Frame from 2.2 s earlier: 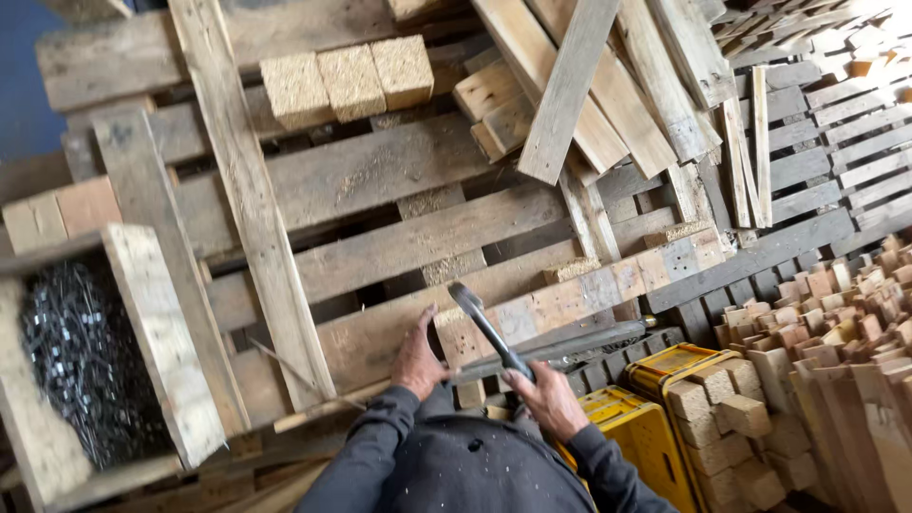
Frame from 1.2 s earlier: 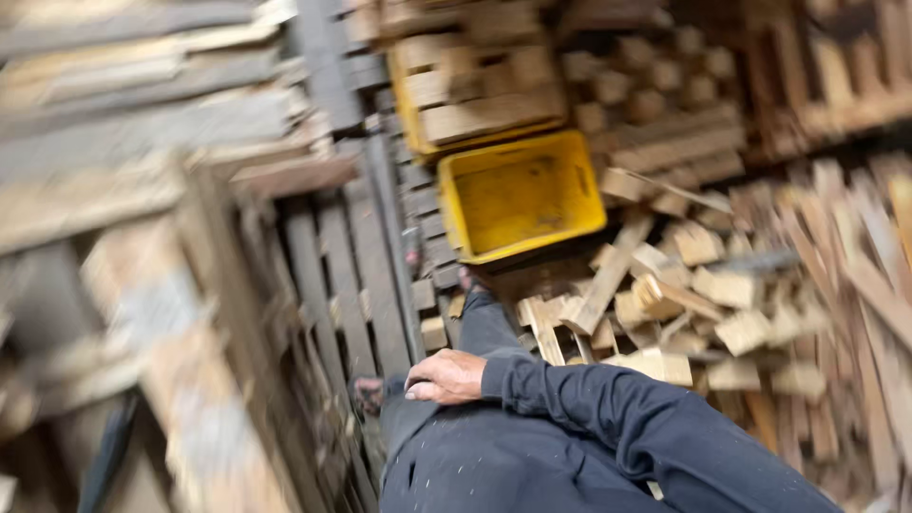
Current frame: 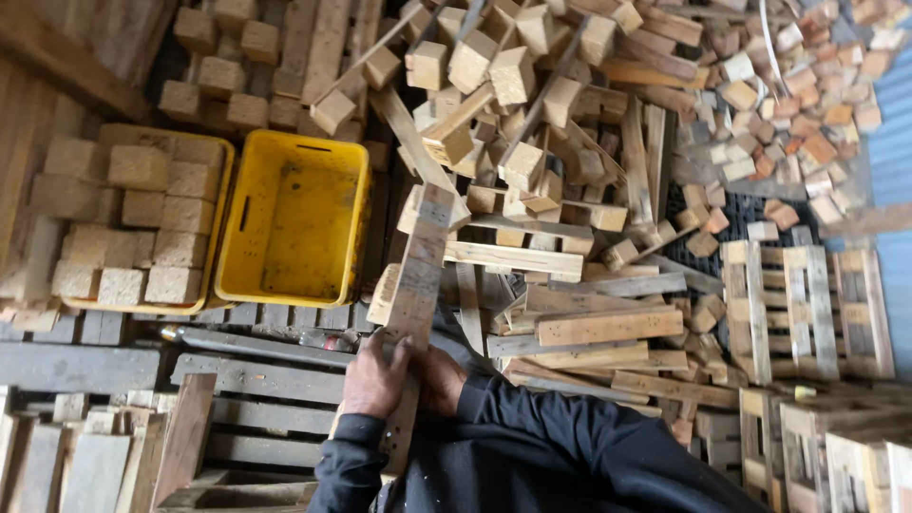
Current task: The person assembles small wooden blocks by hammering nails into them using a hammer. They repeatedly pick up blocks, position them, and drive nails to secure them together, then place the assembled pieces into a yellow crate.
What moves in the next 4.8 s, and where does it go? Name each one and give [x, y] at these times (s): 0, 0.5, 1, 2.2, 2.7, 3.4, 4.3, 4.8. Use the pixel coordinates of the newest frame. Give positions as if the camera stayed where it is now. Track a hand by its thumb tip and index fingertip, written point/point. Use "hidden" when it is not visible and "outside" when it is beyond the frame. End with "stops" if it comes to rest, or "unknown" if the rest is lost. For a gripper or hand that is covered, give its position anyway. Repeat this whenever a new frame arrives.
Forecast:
patchy plank with blocks nailed on: [410, 313] [505, 230] [525, 37] hidden hidden hidden hidden hidden
left hand: [407, 344]/[384, 335] [478, 271]/[462, 246] [415, 281]/[404, 267] outside outside outside outside outside
right hand: [401, 345]/[386, 344] [492, 269]/[484, 263] [452, 107]/[450, 101] outside outside outside outside outside

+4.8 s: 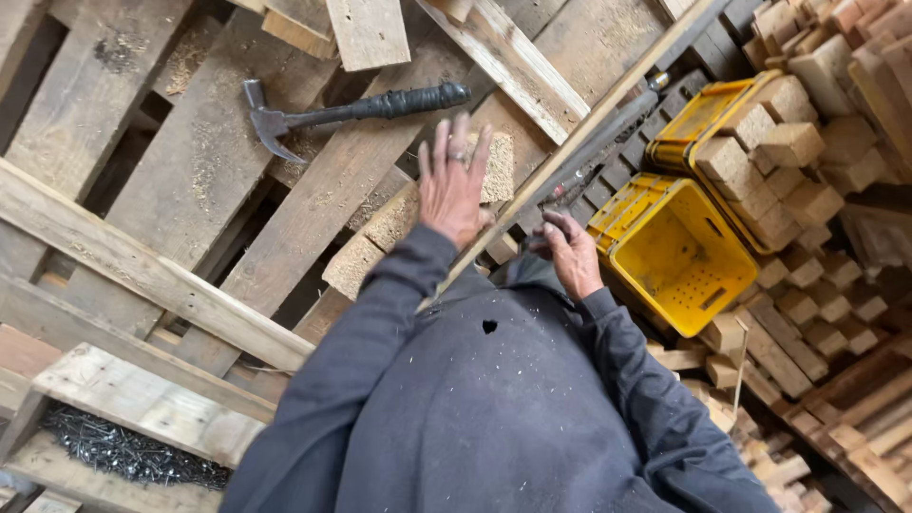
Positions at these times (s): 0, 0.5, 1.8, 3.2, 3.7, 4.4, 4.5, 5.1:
chipboard block: [395, 224] [395, 224] [395, 224] [395, 224] [408, 220] [443, 188] [460, 186] [462, 177]
chipboard block: [487, 167] [478, 170] [499, 161] [642, 27] [640, 34] stops
left hand: [492, 219]/[480, 120] [479, 208]/[448, 140] [496, 203]/[467, 141] [560, 158]/[547, 120] [428, 261]/[374, 190] [456, 225]/[423, 157] [456, 231]/[459, 153] [479, 226]/[428, 151]
right hand: [545, 217]/[538, 202] [523, 183]/[508, 173] [526, 190]/[525, 149] [627, 95]/[661, 13] [453, 240]/[446, 203] [487, 226]/[474, 188] [486, 246]/[480, 200] [470, 254]/[464, 226]

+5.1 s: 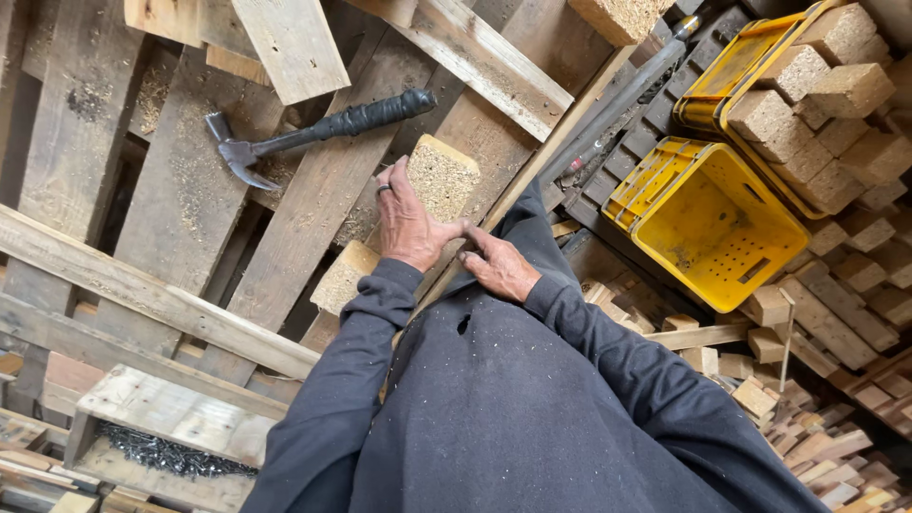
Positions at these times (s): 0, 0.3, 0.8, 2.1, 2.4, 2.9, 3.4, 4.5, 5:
chipboard block: [345, 278] [345, 278] [362, 271] [378, 306] stops
chipboard block: [442, 178] [442, 186] [413, 222] [458, 162] [458, 171] [511, 158] [484, 137] stops
grey weathered plank: [292, 46] [292, 46] [292, 46] [292, 46] [292, 46] [292, 46] outside [522, 107] [515, 163]
left hand: [468, 225]/[404, 152] [444, 231]/[411, 154] [390, 305]/[330, 240] [471, 238]/[472, 143] [484, 217]/[423, 146] [535, 204]/[475, 132] [368, 53]/[271, 36] [448, 332]/[413, 272] [397, 287]/[407, 278]
right hand: [463, 254]/[457, 224] [483, 244]/[473, 218] [433, 243]/[427, 184] [479, 257]/[482, 213] [485, 241]/[496, 197] [521, 220]/[534, 189] [513, 161]/[511, 154] outside outside

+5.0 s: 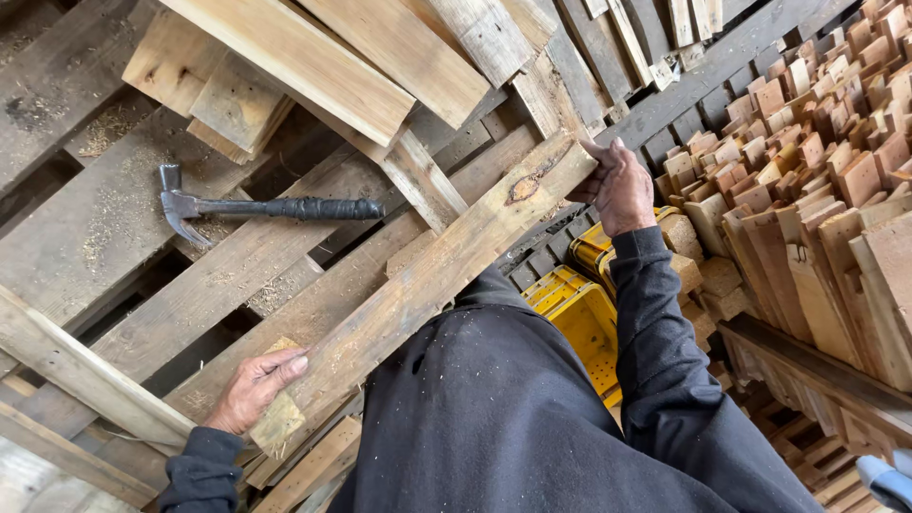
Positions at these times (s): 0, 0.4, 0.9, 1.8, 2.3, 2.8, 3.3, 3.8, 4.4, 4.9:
grey weathered plank: [435, 285] [438, 276] [423, 278] [395, 280] [384, 292] [380, 298] [381, 300] [407, 298] [435, 226] [435, 226]
left hand: [299, 364]/[310, 355] [312, 383]/[297, 369] [362, 376]/[306, 325] [508, 256]/[503, 188] [503, 261]/[496, 197] [517, 254]/[507, 192] [518, 257]/[504, 195] [546, 242]/[526, 178] [179, 444]/[160, 434] outside
right hand: [623, 141]/[583, 142] [607, 156]/[579, 153] [584, 174]/[584, 158] [508, 232]/[569, 185] [502, 247]/[559, 198] [498, 249]/[554, 203] [499, 247]/[559, 198] [564, 237]/[599, 196] [335, 252]/[325, 251] [39, 501]/outside

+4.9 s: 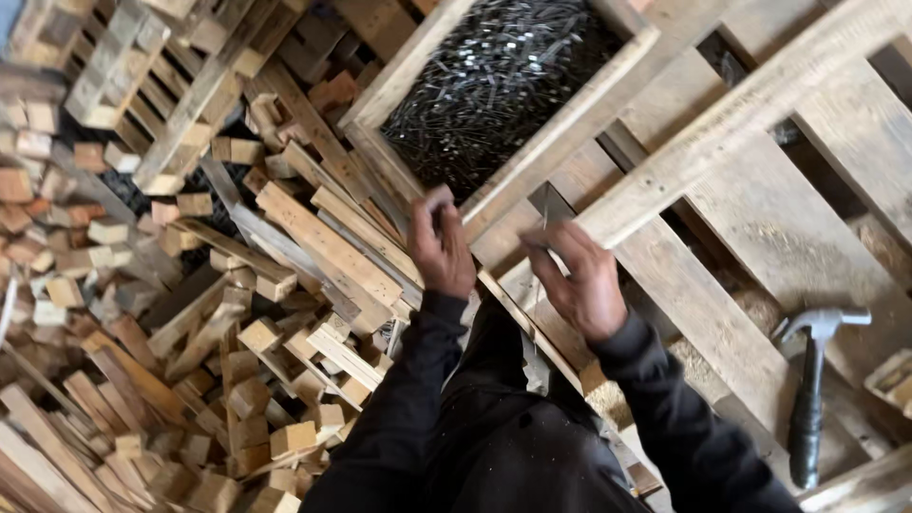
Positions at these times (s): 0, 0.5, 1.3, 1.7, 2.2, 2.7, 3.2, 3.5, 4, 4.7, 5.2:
claw hammer with black grip: [812, 385] [812, 385] [812, 385] [812, 385] [812, 385] [812, 385] [812, 385] [812, 385] [812, 385] [812, 385] [779, 384]
handful of nails: hidden hidden [488, 138] [467, 119] [424, 139] [421, 120] [487, 110] [564, 169] [686, 393] outside outside
left hand: [445, 204]/[447, 192] [399, 157]/[397, 146] [468, 79]/[484, 78] [450, 72]/[475, 103] [396, 87]/[422, 99] [416, 60]/[433, 81] [479, 76]/[504, 98] [551, 130]/[575, 155] [697, 338]/[710, 352] outside outside
right hand: [536, 253]/[530, 240] [455, 184]/[443, 155] [475, 140]/[468, 133] [485, 99]/[474, 74] [472, 152]/[477, 139] [473, 124]/[479, 126] [493, 116]/[496, 96] [577, 186]/[578, 171] [723, 436]/[721, 415] outside [756, 434]/[801, 427]

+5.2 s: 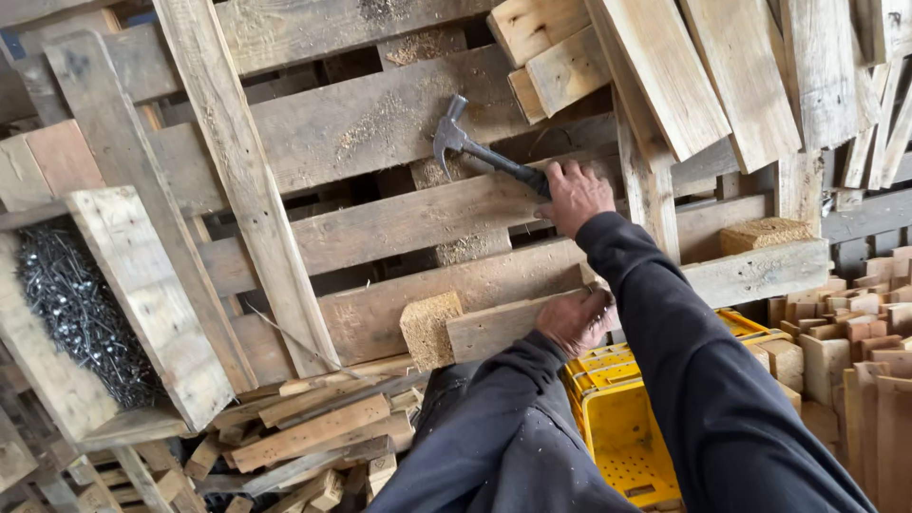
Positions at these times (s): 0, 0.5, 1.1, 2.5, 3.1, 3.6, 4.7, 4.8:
claw hammer with black grip: [499, 161] [531, 233] [642, 409] outside outside outside [776, 353] [792, 357]
handful of nails: [598, 301] [641, 292] [690, 282] [749, 264] [752, 256] [747, 245] [741, 236] [749, 231]
left hand: [620, 305]/[615, 294] [600, 316]/[596, 307] [704, 291]/[704, 281] [760, 261]/[777, 253] [777, 247]/[788, 235] [763, 238]/[773, 216] [772, 233]/[751, 239] [780, 229]/[760, 233]
right hand: [535, 205]/[546, 162] [603, 334]/[607, 297] [645, 452]/[643, 455] outside outside outside [744, 378]/[728, 387] [755, 396]/[736, 407]

